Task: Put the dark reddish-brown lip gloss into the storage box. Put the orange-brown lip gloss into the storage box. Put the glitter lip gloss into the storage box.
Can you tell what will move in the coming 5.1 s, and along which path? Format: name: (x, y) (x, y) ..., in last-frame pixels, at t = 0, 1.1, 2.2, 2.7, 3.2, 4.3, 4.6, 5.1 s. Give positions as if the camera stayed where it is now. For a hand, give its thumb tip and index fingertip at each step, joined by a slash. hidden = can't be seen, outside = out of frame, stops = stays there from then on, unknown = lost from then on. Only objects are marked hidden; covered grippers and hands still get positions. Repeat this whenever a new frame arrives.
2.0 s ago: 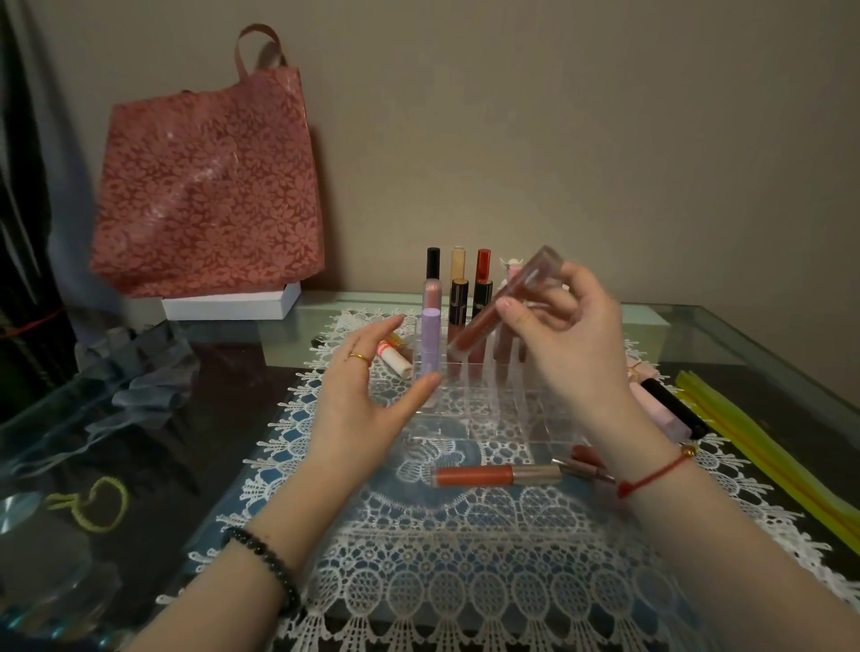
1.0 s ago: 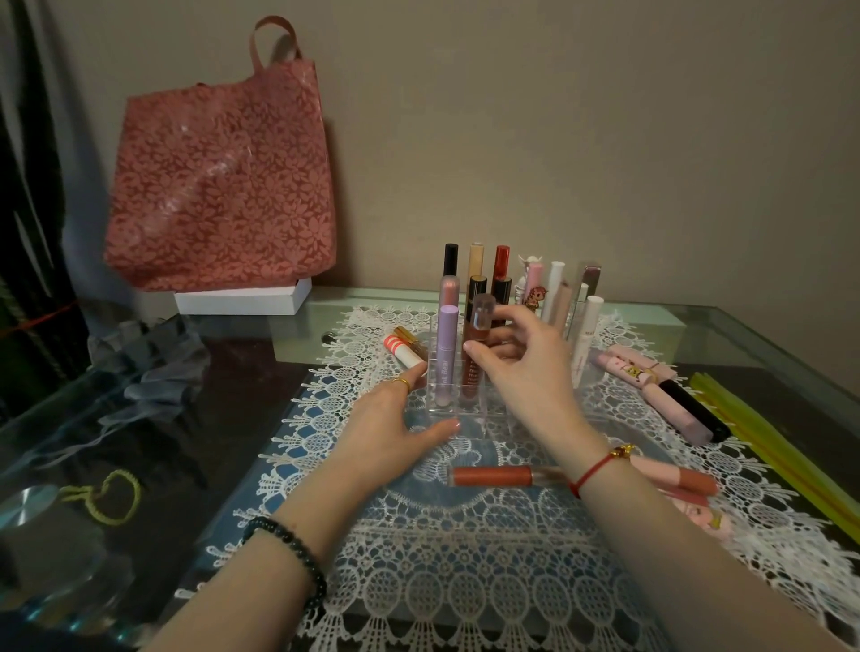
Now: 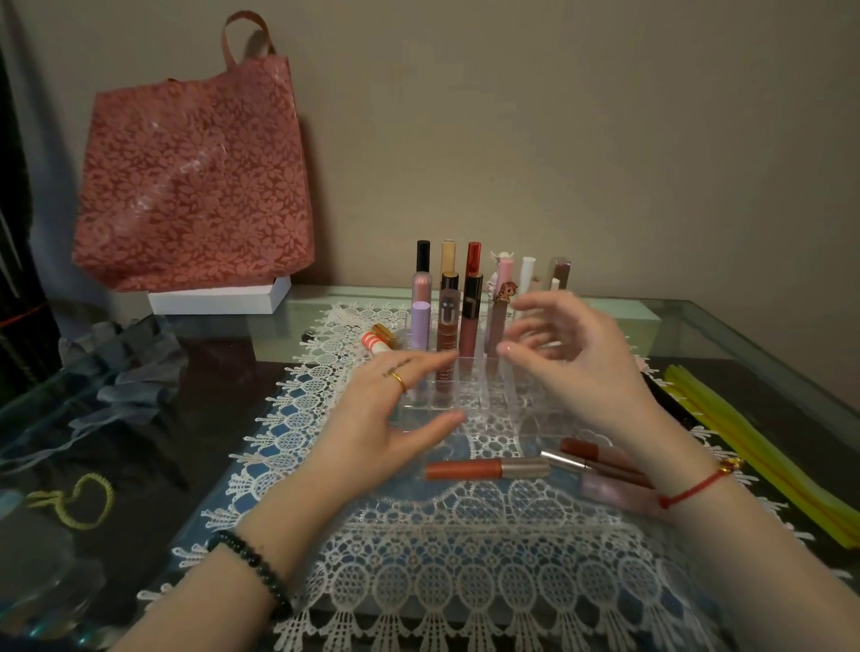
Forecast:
orange-brown lip gloss with silver cap: (486, 469) (486, 464) (505, 330) (475, 337) (470, 352) stops
left hand: (469, 414)/(463, 350) (479, 480)/(498, 455) (448, 386)/(421, 322) (449, 423)/(412, 355) (448, 419)/(415, 350) (447, 418)/(395, 337) (441, 382)/(400, 301) (565, 464)/(582, 434)
right hand: (497, 349)/(504, 305) (500, 469)/(495, 464) (504, 332)/(514, 298) (471, 328)/(487, 287) (467, 344)/(480, 304) (499, 320)/(525, 268) (603, 328)/(626, 271) (631, 494)/(627, 445)

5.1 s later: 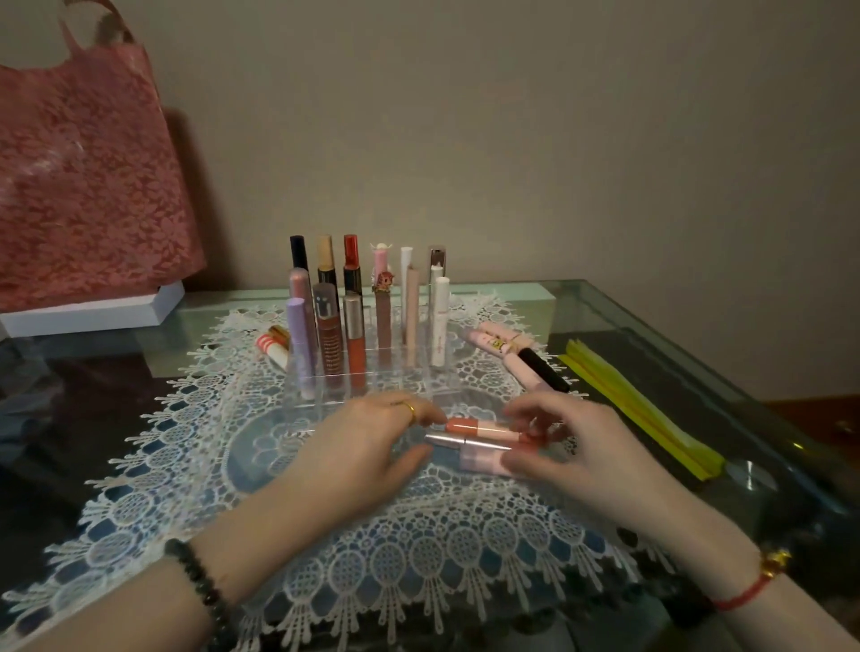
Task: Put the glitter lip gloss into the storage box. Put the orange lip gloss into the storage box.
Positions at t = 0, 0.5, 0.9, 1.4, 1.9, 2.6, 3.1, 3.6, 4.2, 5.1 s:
slim glitter lip gloss: (480, 444) (486, 443) (480, 428) (428, 322) (390, 311) (385, 338) (385, 349) stops
orange lip gloss with peach band: (492, 432) (492, 432) (492, 432) (492, 432) (492, 432) (492, 432) (492, 432) (492, 432) (492, 432) (498, 403)
left hand: (438, 441)/(455, 410) (451, 435)/(458, 422) (447, 417)/(459, 398) (345, 345)/(318, 293) (338, 405)/(273, 325) (350, 413)/(307, 338) (347, 413)/(308, 340) (348, 411)/(303, 337) (350, 418)/(312, 346) (351, 419)/(312, 344)
right hand: (495, 459)/(489, 415) (489, 460)/(487, 432) (473, 453)/(463, 413) (417, 344)/(417, 320) (379, 322)/(387, 295) (376, 345)/(380, 310) (376, 348)/(381, 310) (387, 338)/(391, 301) (491, 370)/(488, 329) (486, 408)/(469, 386)

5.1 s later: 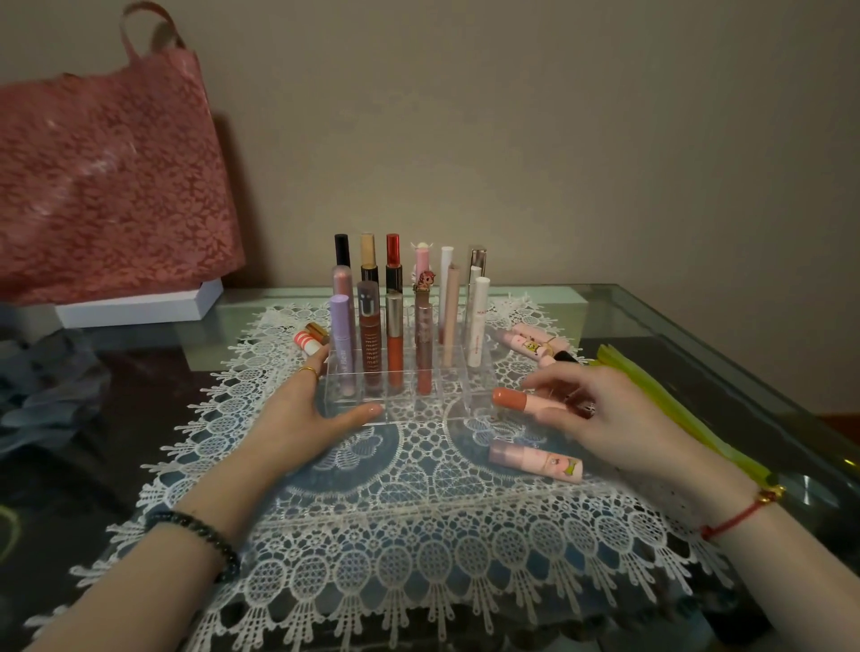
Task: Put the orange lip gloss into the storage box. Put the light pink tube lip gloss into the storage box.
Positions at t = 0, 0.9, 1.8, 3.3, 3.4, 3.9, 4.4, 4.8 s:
orange lip gloss with peach band: (540, 405) (457, 314) (449, 346) stops
light pink cartoon tube lip gloss: (536, 461) (536, 461) (536, 461) (536, 461) (536, 461) (528, 457) (514, 332) (491, 324)
right hand: (527, 409)/(512, 387) (457, 308)/(469, 272) (442, 341)/(448, 308) (503, 413)/(487, 354) (502, 449)/(485, 390) (506, 470)/(485, 450) (494, 310)/(490, 276) (484, 313)/(493, 281)

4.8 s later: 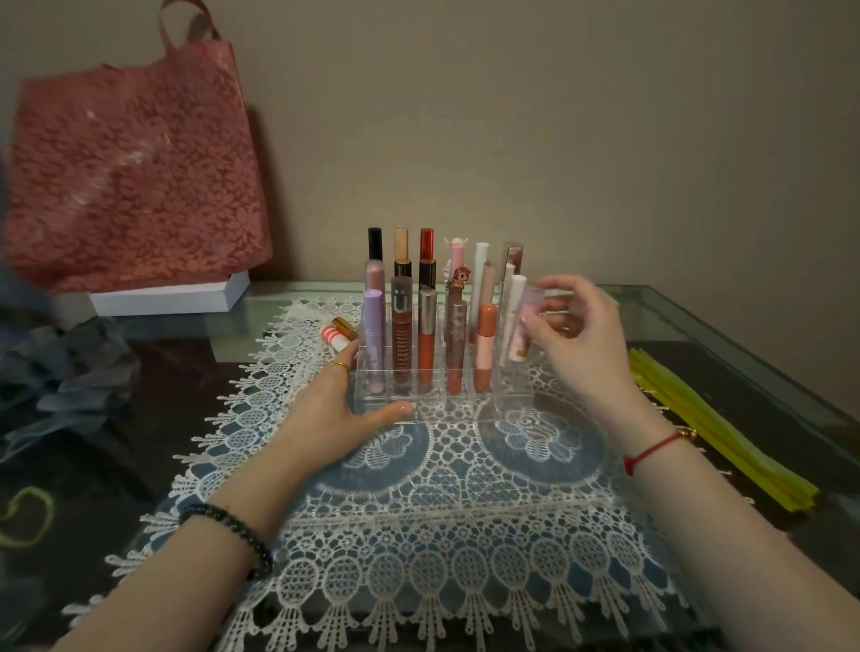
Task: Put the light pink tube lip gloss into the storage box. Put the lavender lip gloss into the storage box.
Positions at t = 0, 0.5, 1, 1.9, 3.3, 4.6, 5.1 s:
light pink cartoon tube lip gloss: (524, 324) (512, 351) stops
pale pink lip gloss with frosted lavender cap: hidden hidden hidden (601, 385) (612, 324) (378, 337) (377, 353)
left hand: (421, 409)/(376, 331) (418, 408)/(372, 329) (420, 408)/(371, 329) (424, 413)/(378, 330) (421, 406)/(364, 316) (385, 352)/(379, 333) (387, 360)/(383, 341)
right hand: (521, 312)/(532, 280) (504, 341)/(514, 311) (504, 346)/(511, 315) (588, 363)/(596, 343) (606, 331)/(611, 312) (368, 344)/(368, 301) (368, 355)/(368, 313)

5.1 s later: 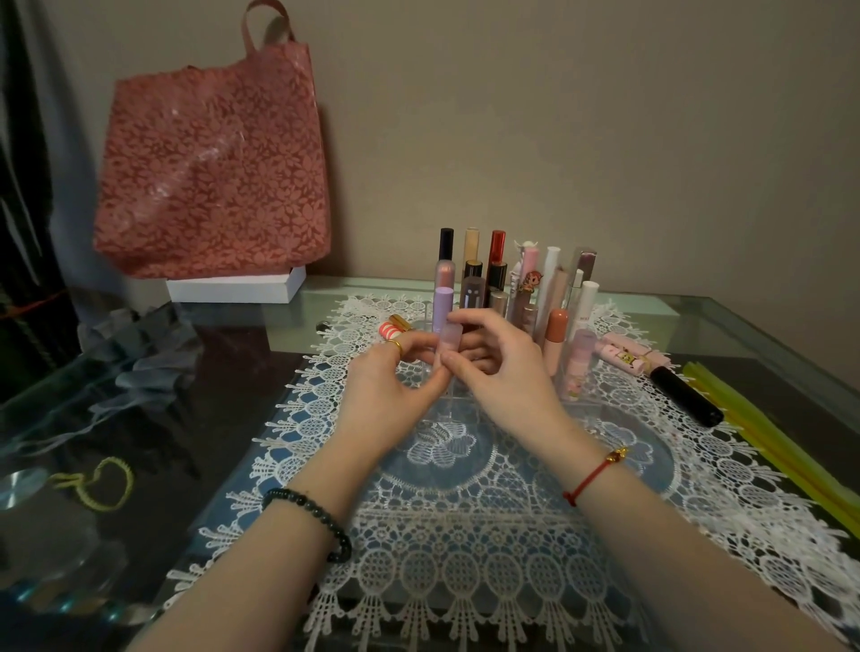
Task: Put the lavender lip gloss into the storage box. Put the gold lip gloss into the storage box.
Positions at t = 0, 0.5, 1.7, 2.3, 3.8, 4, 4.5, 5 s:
pale pink lip gloss with frosted lavender cap: (446, 352) (444, 360) (441, 377) stops
gold lip gloss: (400, 324) (400, 324) (400, 324) (402, 325) (448, 306) (482, 331) (486, 336) (474, 357)
left hand: (456, 360)/(452, 341) (454, 368)/(447, 342) (399, 302)/(388, 281) (423, 345)/(418, 320) (448, 285)/(429, 237) (491, 327)/(482, 280) (441, 336)/(414, 286) (458, 406)/(427, 327)
right hand: (439, 354)/(440, 313) (435, 361)/(437, 322) (501, 355)/(498, 327) (501, 365)/(495, 343) (468, 362)/(465, 315) (463, 359)/(465, 313) (471, 352)/(488, 294) (463, 372)/(470, 314)

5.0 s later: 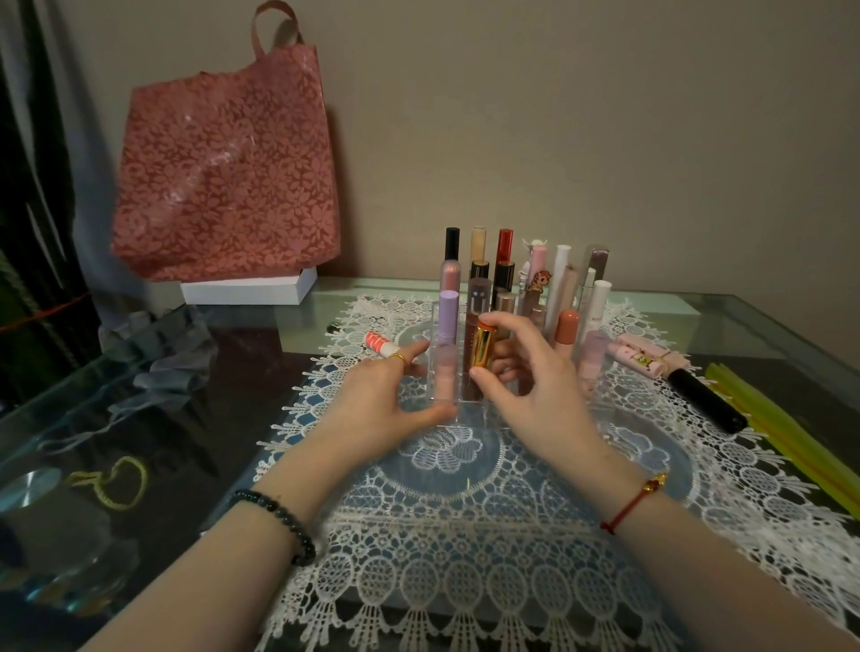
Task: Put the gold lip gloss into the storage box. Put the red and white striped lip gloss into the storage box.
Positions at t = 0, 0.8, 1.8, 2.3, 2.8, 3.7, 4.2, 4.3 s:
gold lip gloss: (480, 360) (477, 371) (475, 381) stops
red and white striped lip gloss: (384, 347) (384, 347) (394, 351) (387, 305) (490, 361) (526, 348) (507, 370) (506, 373)
left hand: (464, 410)/(433, 328) (463, 408)/(434, 328) (425, 371)/(386, 315) (421, 326)/(363, 246) (521, 415)/(487, 281) (464, 410)/(412, 309) (462, 409)/(431, 335) (462, 409)/(429, 337)
right hand: (469, 375)/(475, 316) (467, 383)/(469, 335) (515, 358)/(505, 329) (512, 353)/(505, 322) (504, 355)/(517, 298) (524, 353)/(540, 306) (502, 370)/(508, 325) (500, 372)/(506, 329)

